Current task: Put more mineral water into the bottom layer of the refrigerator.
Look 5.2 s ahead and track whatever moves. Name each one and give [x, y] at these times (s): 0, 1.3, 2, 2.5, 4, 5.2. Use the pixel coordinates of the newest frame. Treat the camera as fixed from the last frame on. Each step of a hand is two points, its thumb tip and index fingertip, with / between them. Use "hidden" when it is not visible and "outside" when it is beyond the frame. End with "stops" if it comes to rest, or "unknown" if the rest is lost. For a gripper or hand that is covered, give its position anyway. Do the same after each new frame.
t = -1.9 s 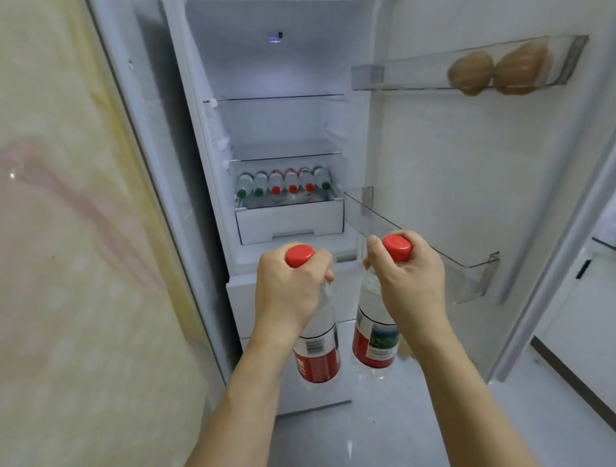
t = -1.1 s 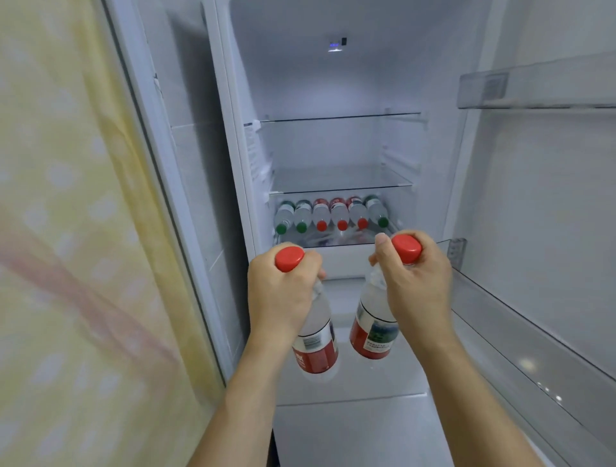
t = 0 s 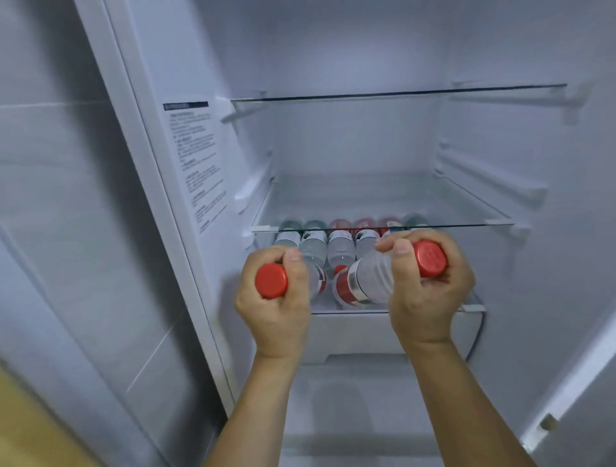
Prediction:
red-capped water bottle: [306, 280] [301, 219] stops
red-capped water bottle: [375, 276] [329, 231] [323, 239] [331, 248] [325, 220] [334, 223]
left hand: [287, 250]/[291, 259] [301, 232]/[303, 226] [315, 244]/[306, 243] [323, 240]/[304, 234] [310, 252]/[324, 233] [423, 264]/[416, 231]
right hand: [401, 234]/[399, 242] [345, 223]/[346, 233] [330, 238]/[333, 245] [333, 271]/[340, 264] [324, 248]/[331, 224] [459, 289]/[484, 243]

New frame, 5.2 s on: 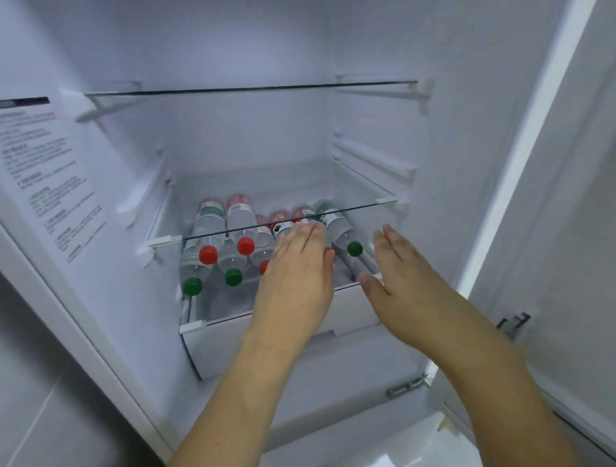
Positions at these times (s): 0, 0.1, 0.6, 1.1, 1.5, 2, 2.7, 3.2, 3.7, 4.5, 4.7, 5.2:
left hand: [329, 249]/[320, 219] [341, 247]/[336, 220] [464, 271]/[460, 231] outside unknown
right hand: [361, 265]/[376, 222] [377, 261]/[397, 215] [507, 303]/[540, 241] outside unknown

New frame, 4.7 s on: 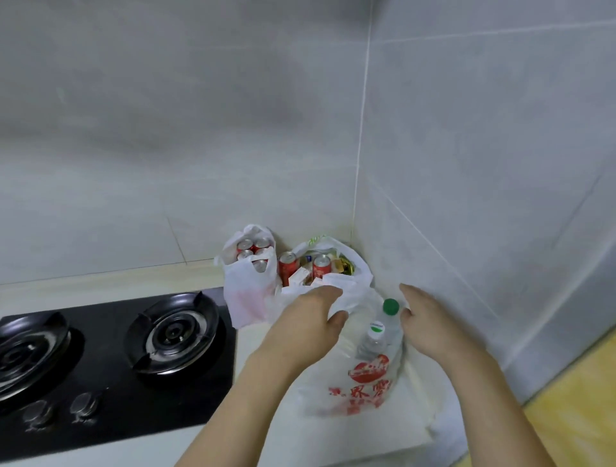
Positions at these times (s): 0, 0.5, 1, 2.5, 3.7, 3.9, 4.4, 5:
white-capped water bottle: [372, 349] [372, 342] [344, 338] outside hidden hidden hidden hidden
green-capped water bottle: [387, 325] [388, 329] [378, 331] [13, 363] hidden hidden hidden hidden
left hand: [345, 307]/[341, 282] [382, 332]/[376, 323] [340, 311]/[332, 311] outside unknown
right hand: [407, 305]/[402, 279] [393, 315]/[383, 297] [370, 302]/[380, 302] outside unknown

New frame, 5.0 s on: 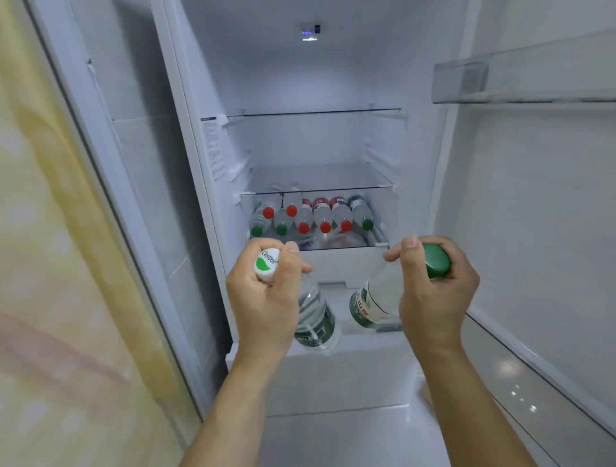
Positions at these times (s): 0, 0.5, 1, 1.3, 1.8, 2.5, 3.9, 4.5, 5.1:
white-capped water bottle: [305, 308] [299, 219] [308, 198] [313, 202] [308, 196] [311, 194] stops
green-capped water bottle: [388, 291] [363, 231] [360, 213] [362, 209] [352, 210] [350, 210] [334, 198] stops
left hand: [290, 244]/[291, 258] [296, 200]/[301, 207] [315, 198]/[322, 209] [324, 204]/[329, 214] [324, 208]/[327, 212] [319, 214]/[323, 215] [318, 205]/[321, 207] [319, 208]/[321, 204] [317, 216]/[316, 205]
right hand: [413, 236]/[401, 253] [373, 195]/[365, 200] [367, 188]/[362, 188] [367, 186]/[364, 186] [356, 189]/[351, 190] [353, 192]/[348, 194] [336, 201]/[337, 193] [334, 202]/[337, 193] [332, 209]/[343, 193]

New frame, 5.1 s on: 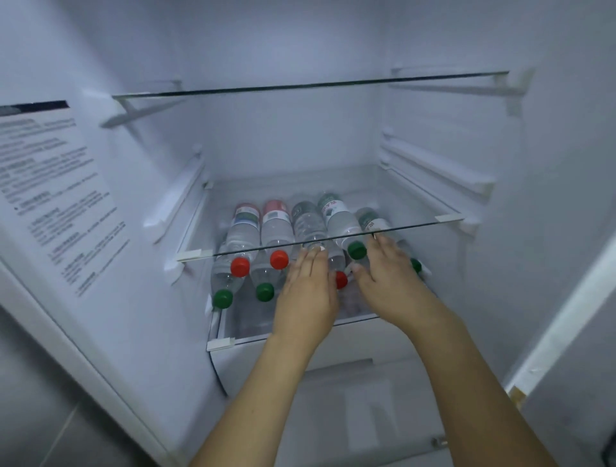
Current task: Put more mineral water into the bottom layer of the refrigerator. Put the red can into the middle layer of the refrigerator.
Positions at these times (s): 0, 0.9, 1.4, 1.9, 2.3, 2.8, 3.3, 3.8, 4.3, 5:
left hand: [328, 272]/[321, 249] [416, 289]/[393, 238] [536, 341]/[504, 264] unknown
right hand: [355, 263]/[369, 229] [491, 309]/[511, 242] outside unknown

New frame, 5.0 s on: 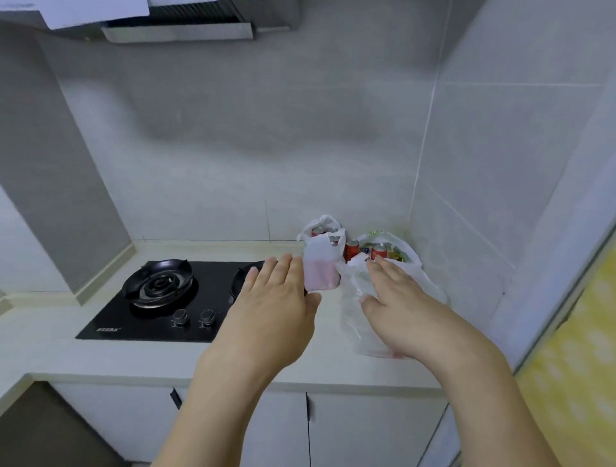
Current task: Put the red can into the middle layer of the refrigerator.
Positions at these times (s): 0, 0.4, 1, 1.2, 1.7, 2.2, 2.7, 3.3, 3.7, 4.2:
red cola can: hidden hidden hidden hidden [316, 204] [316, 204] [315, 211] [315, 212] [313, 193] [305, 163]
red cola can: hidden hidden hidden hidden [324, 205] [324, 205] [323, 211] [323, 216] [325, 194] [333, 169]
left hand: [313, 284]/[297, 245] [286, 228]/[278, 205] [314, 196]/[308, 182] [314, 195]/[309, 185] [317, 210]/[320, 215] [312, 249]/[309, 253] [312, 256]/[309, 251] [323, 258]/[311, 253] [318, 240]/[311, 236] [314, 181]/[305, 170]
right hand: [365, 285]/[366, 248] [331, 228]/[332, 205] [345, 200]/[345, 189] [341, 202]/[339, 196] [334, 217]/[332, 220] [333, 251]/[336, 256] [332, 254]/[336, 253] [323, 262]/[335, 255] [329, 242]/[337, 239] [340, 179]/[347, 174]

